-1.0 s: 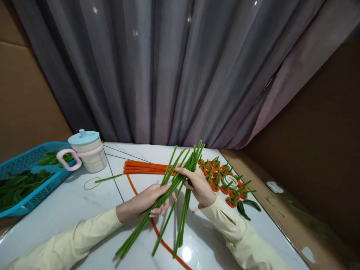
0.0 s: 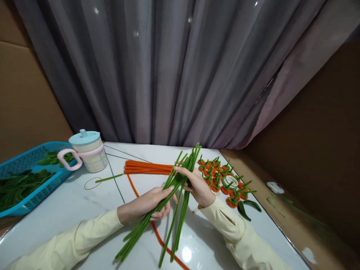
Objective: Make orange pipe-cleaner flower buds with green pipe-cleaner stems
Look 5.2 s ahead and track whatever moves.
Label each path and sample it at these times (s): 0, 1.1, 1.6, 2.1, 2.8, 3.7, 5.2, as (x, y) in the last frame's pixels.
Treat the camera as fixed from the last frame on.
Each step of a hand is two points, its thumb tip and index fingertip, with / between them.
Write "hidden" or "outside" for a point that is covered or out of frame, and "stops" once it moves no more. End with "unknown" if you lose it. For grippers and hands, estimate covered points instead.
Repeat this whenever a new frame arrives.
bunch of green pipe cleaners: (169, 194) (166, 181) stops
long orange pipe cleaner: (161, 241) (161, 241) (173, 240) (184, 238) (172, 227) (179, 227) (179, 222)
left hand: (175, 186)/(175, 201) (162, 183)/(158, 183) (162, 206)/(168, 186) (159, 233)/(152, 237) (165, 230)/(155, 237) (175, 232)/(173, 241) (173, 227)/(175, 234)
right hand: (175, 168)/(180, 171) (181, 203)/(180, 205) unknown

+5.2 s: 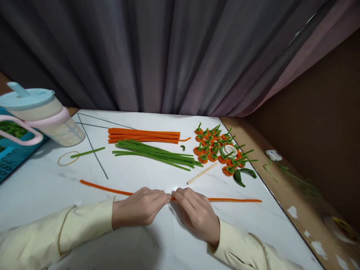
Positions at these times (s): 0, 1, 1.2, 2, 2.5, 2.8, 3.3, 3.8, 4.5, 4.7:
long orange pipe cleaner: (171, 198) (177, 204) (182, 189) (148, 134) (115, 129) (114, 116) (91, 101) (98, 100) (147, 114) (138, 134)
wooden stick: (202, 173) (202, 173) (202, 173) (202, 173) (192, 177) (186, 174) (191, 177) (207, 175) (208, 177) (214, 180)
left hand: (164, 201)/(167, 205) (170, 208)/(170, 206) (171, 202)/(171, 198) (159, 248)/outside (166, 205)/(158, 202) (176, 178)/(165, 179) (172, 161)/(159, 167) (174, 163)/(159, 166) (175, 186)/(155, 200) (152, 155)/(147, 168)
right hand: (181, 202)/(171, 194) (181, 212)/(179, 222) (204, 208)/(191, 200) (174, 121)/(151, 111) (198, 179)/(195, 184) (180, 176)/(173, 182) (173, 198)/(183, 194) (170, 188)/(177, 192) (185, 183)/(158, 178) (182, 190)/(163, 177)

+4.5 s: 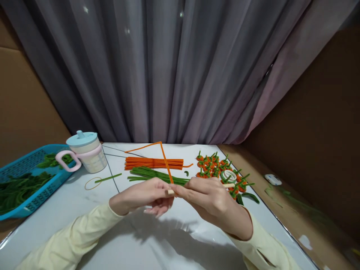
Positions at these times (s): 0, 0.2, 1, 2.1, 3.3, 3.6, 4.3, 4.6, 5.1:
long orange pipe cleaner: (163, 149) (158, 161) (148, 163) (110, 196) (116, 188) (121, 231) (160, 259) outside outside
wooden stick: (201, 189) (204, 190) (204, 191) (209, 233) (191, 213) (173, 168) (151, 137) (155, 159) (165, 189)
left hand: (180, 196)/(167, 208) (166, 173)/(162, 183) (173, 193)/(173, 210) (168, 220)/(159, 245) (171, 206)/(164, 225) (142, 172)/(142, 196) (108, 154)/(120, 161) (140, 158)/(135, 172) (152, 174)/(145, 186)
right hand: (186, 190)/(169, 188) (184, 193)/(172, 186) (183, 202)/(167, 191) (174, 224)/(160, 220) (174, 198)/(178, 205) (162, 213)/(156, 207) (119, 191)/(130, 205) (155, 178)/(153, 186) (177, 159)/(169, 167)

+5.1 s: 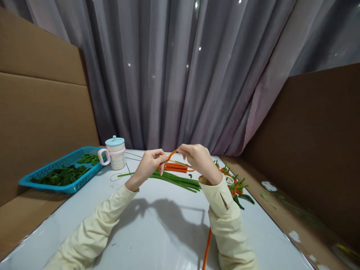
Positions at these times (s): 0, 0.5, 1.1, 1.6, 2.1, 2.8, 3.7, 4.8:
long orange pipe cleaner: (209, 236) (214, 235) (214, 224) (212, 224) (213, 231) (218, 257) (212, 249) (213, 245)
wooden stick: (179, 163) (194, 168) (199, 177) (199, 179) (193, 166) (171, 159) (181, 152) (171, 161)
left hand: (171, 155)/(167, 163) (171, 155)/(167, 163) (173, 165)/(171, 168) (171, 175)/(175, 175) (166, 171)/(178, 174) (162, 154)/(163, 160) (166, 151)/(166, 148) (164, 157)/(163, 162)
right hand: (185, 151)/(179, 156) (176, 155)/(179, 163) (175, 161)/(178, 169) (174, 173)/(177, 179) (172, 175)/(170, 182) (178, 166)/(173, 171) (165, 156)/(166, 163) (177, 159)/(171, 162)

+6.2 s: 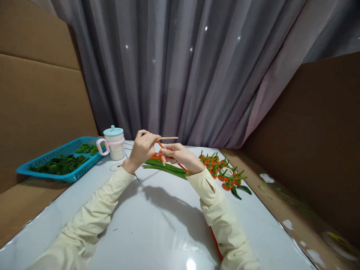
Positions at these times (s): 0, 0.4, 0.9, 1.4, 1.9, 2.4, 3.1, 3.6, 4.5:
long orange pipe cleaner: (214, 237) (215, 233) (203, 216) (194, 217) (207, 226) (206, 219) (209, 221) (207, 213) (196, 209)
wooden stick: (167, 138) (174, 151) (180, 145) (173, 142) (169, 145) (174, 150) (174, 150) (181, 157) (174, 142)
left hand: (155, 140)/(162, 142) (156, 146)/(164, 149) (164, 137)/(165, 136) (164, 146)/(166, 144) (160, 143)/(165, 147) (162, 141)/(164, 145) (168, 143)/(168, 148) (169, 141)/(165, 149) (158, 139)/(164, 142)
right hand: (160, 149)/(161, 156) (174, 144)/(173, 149) (168, 145)/(166, 150) (159, 149)/(160, 156) (171, 147)/(170, 153) (172, 144)/(171, 150) (169, 143)/(172, 151) (169, 146)/(171, 152) (161, 144)/(160, 151)

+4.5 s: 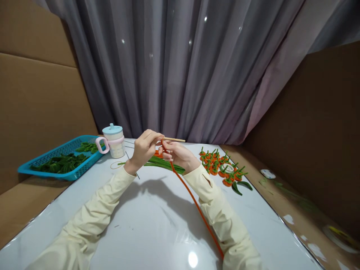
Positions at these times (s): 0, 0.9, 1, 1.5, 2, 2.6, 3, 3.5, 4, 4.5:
long orange pipe cleaner: (197, 205) (203, 202) (199, 204) (195, 209) (225, 243) (168, 143) (180, 176) (224, 154) (201, 178) (181, 198)
wooden stick: (173, 140) (183, 157) (184, 154) (181, 149) (170, 146) (183, 148) (170, 141) (177, 163) (184, 145) (172, 144)
left hand: (158, 136)/(163, 139) (169, 141)/(167, 150) (168, 140)/(167, 148) (167, 144)/(170, 148) (163, 145)/(166, 150) (166, 136)/(168, 145) (160, 139)/(162, 144) (170, 145)/(167, 151) (168, 135)/(165, 147) (161, 140)/(164, 146)
right hand: (161, 142)/(160, 149) (170, 149)/(173, 156) (169, 149)/(171, 155) (168, 151)/(168, 154) (171, 159)/(170, 162) (171, 147)/(168, 153) (161, 152)/(163, 164) (187, 151)/(184, 154) (172, 144)/(171, 152) (163, 148)/(162, 157)

